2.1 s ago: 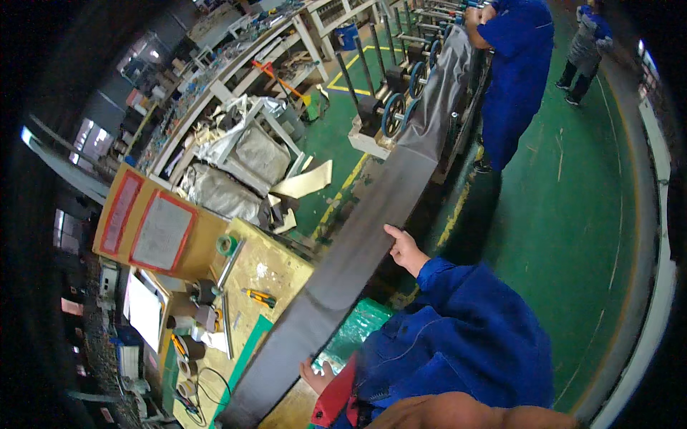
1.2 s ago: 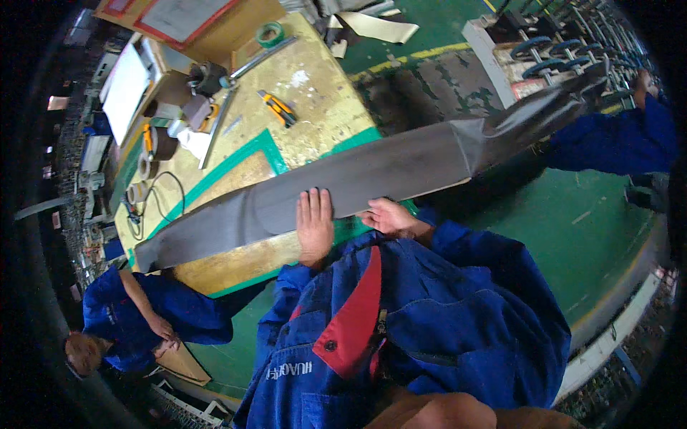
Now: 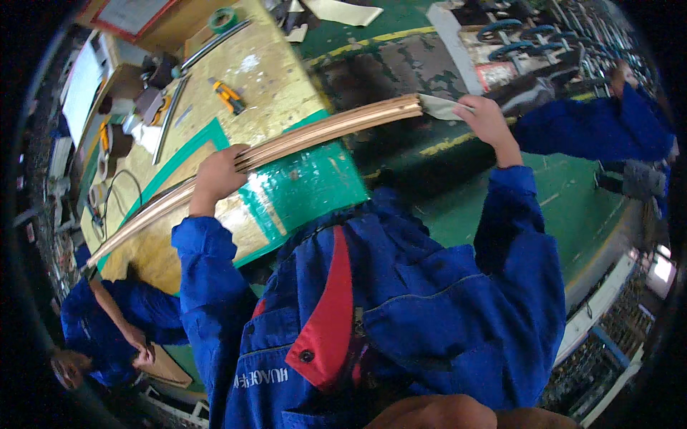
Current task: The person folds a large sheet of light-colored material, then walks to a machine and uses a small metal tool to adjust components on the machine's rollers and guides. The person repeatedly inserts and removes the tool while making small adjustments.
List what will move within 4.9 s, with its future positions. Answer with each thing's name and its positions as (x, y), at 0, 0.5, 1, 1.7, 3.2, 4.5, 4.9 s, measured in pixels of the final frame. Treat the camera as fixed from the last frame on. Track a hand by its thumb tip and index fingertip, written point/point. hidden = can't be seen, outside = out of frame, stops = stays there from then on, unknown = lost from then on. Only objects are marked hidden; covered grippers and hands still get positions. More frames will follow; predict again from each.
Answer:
long laminated wooden board: (270, 151) (264, 169) (259, 182) (260, 189) stops
gray sheet with cream backing: (488, 105) (464, 125) (448, 145) (446, 138) (455, 132) (473, 122) (465, 118)
left hand: (244, 172)/(247, 148) (224, 193)/(225, 166) (224, 183)/(221, 158) (366, 226)/(352, 206) (374, 262)/(361, 258) (363, 261)/(353, 256) (365, 255)/(352, 249)
right hand: (455, 111)/(459, 107) (445, 120)/(451, 110) (431, 138)/(438, 128) (457, 125)/(457, 112) (461, 175)/(459, 148) (443, 174)/(440, 150) (453, 163)/(460, 129)

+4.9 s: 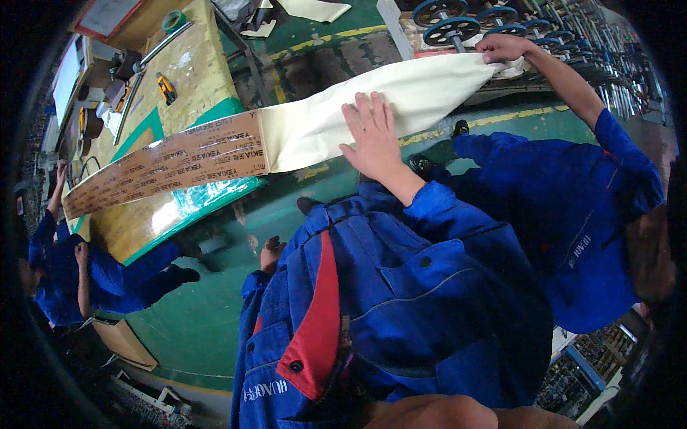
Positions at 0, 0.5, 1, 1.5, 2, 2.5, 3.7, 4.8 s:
gray sheet with cream backing: (381, 102) (374, 106) (377, 113) (372, 115) (372, 115) (372, 115) (364, 123) (359, 125)
left hand: (285, 244)/(276, 238) (286, 247)/(277, 241) (286, 247)/(279, 240) (288, 244)/(279, 238) (291, 243)/(282, 236) (291, 246)/(283, 240) (281, 166)/(286, 160) (313, 182)/(316, 160)
right hand: (344, 145)/(346, 106) (361, 137)/(370, 100) (364, 143)/(374, 109) (331, 221)/(332, 208) (341, 214)/(338, 192) (340, 216)/(337, 193) (345, 209)/(342, 188) (359, 122)/(350, 109)

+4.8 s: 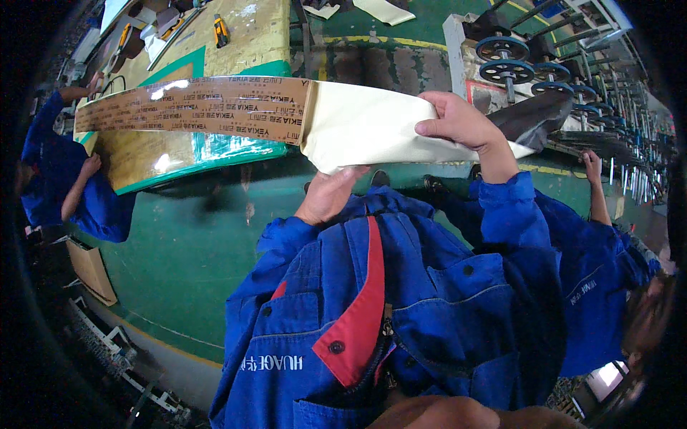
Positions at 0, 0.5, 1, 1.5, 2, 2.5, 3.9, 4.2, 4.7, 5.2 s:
gray sheet with cream backing: (397, 129) (394, 134) (377, 116) (383, 108) (362, 117) (348, 141) (327, 95) (344, 95) (356, 87) (353, 83)
left hand: (345, 167)/(354, 147) (296, 196)/(311, 149) (271, 188)/(282, 128) (257, 197)/(281, 149) (244, 209)/(282, 157) (335, 256)/(327, 181) (212, 119)/(227, 82) (250, 146)/(285, 100) (409, 169)/(410, 127) (410, 173)/(401, 124)
right hand: (412, 124)/(405, 111) (487, 200)/(427, 123) (425, 146)/(402, 68) (429, 116)/(408, 53) (423, 121)/(391, 53) (436, 157)/(407, 79) (435, 123)/(432, 122) (459, 131)/(456, 128) (479, 136)/(466, 123) (453, 161)/(444, 140)

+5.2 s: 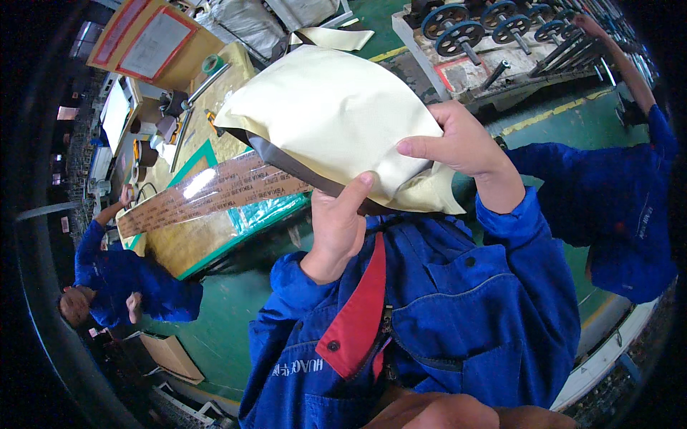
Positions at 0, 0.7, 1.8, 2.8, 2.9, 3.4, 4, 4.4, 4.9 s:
gray sheet with cream backing: (327, 123) (312, 125) (331, 141) (323, 142) stops
left hand: (369, 175)/(351, 141) (316, 162)/(306, 132) (267, 159)/(269, 140) (281, 172)/(274, 152) (281, 172)/(274, 152) unknown
right hand: (397, 149)/(392, 134) (407, 182)/(395, 152) (413, 144)/(401, 125) (413, 143)/(403, 125) (413, 144)/(403, 125) (414, 144)/(403, 127) (414, 143)/(404, 131) (417, 137)/(404, 133) (419, 129)/(404, 132)

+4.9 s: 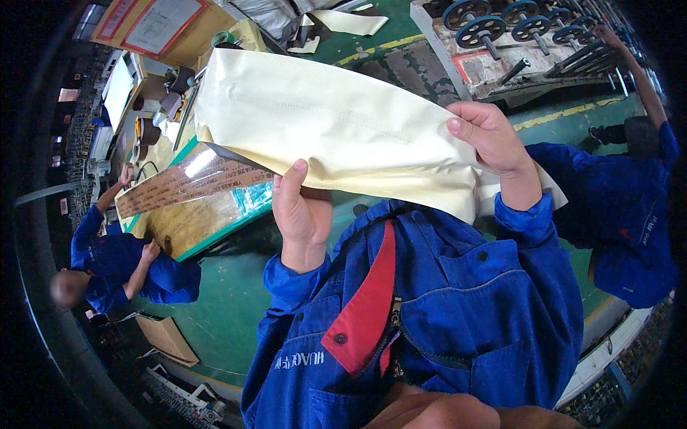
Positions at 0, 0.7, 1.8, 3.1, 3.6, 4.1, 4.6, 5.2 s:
gray sheet with cream backing: (340, 127) (343, 134) (367, 124) (367, 124) hidden hidden hidden hidden
left hand: (302, 162)/(292, 138) (343, 169)/(332, 156) (328, 212)/(323, 203) (537, 264)/(533, 254) (581, 253)/(576, 245) (599, 240)/(594, 232) (646, 198)/(644, 192) (634, 197)/(629, 193)
right hand: (448, 118)/(432, 119) (412, 134)/(419, 128) (398, 267)/(399, 260) (503, 333)/(499, 333) (547, 315)/(543, 316) (600, 296)/(599, 297) (622, 262)/(621, 262) (648, 227)/(648, 228)

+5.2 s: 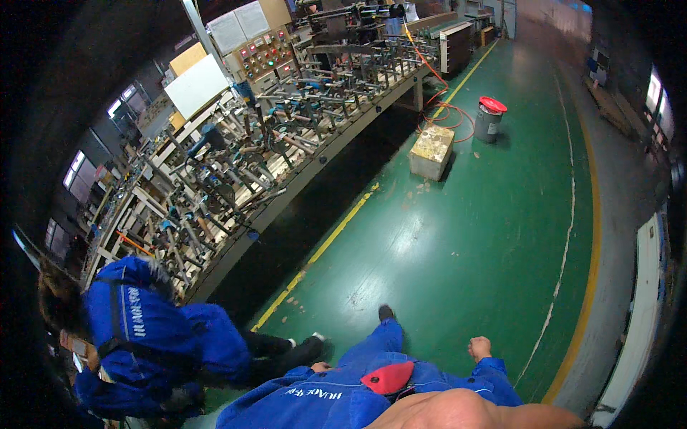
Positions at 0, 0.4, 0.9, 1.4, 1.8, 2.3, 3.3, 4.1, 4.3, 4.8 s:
dark brown film strip: hidden (336, 20) (336, 20) (336, 20) (336, 20) (336, 20) (336, 20) (311, 20) (313, 23) (339, 12)
left hand: (336, 368)/(329, 368) (359, 287)/(355, 283) (370, 190)/(367, 192) (321, 89)/(315, 87) (265, 76)/(254, 77) (256, 81)/(247, 76) (318, 18)/(321, 10) (301, 10)/(302, 5) (304, 25)/(310, 22) (350, 37)/(347, 35)
right hand: (471, 339)/(471, 340) (469, 287)/(467, 291) (453, 242)/(457, 242) (439, 154)/(440, 156) (435, 148)/(438, 151) (437, 133)/(439, 136) (424, 27)/(427, 24) outside outside (351, 7)/(354, 6)

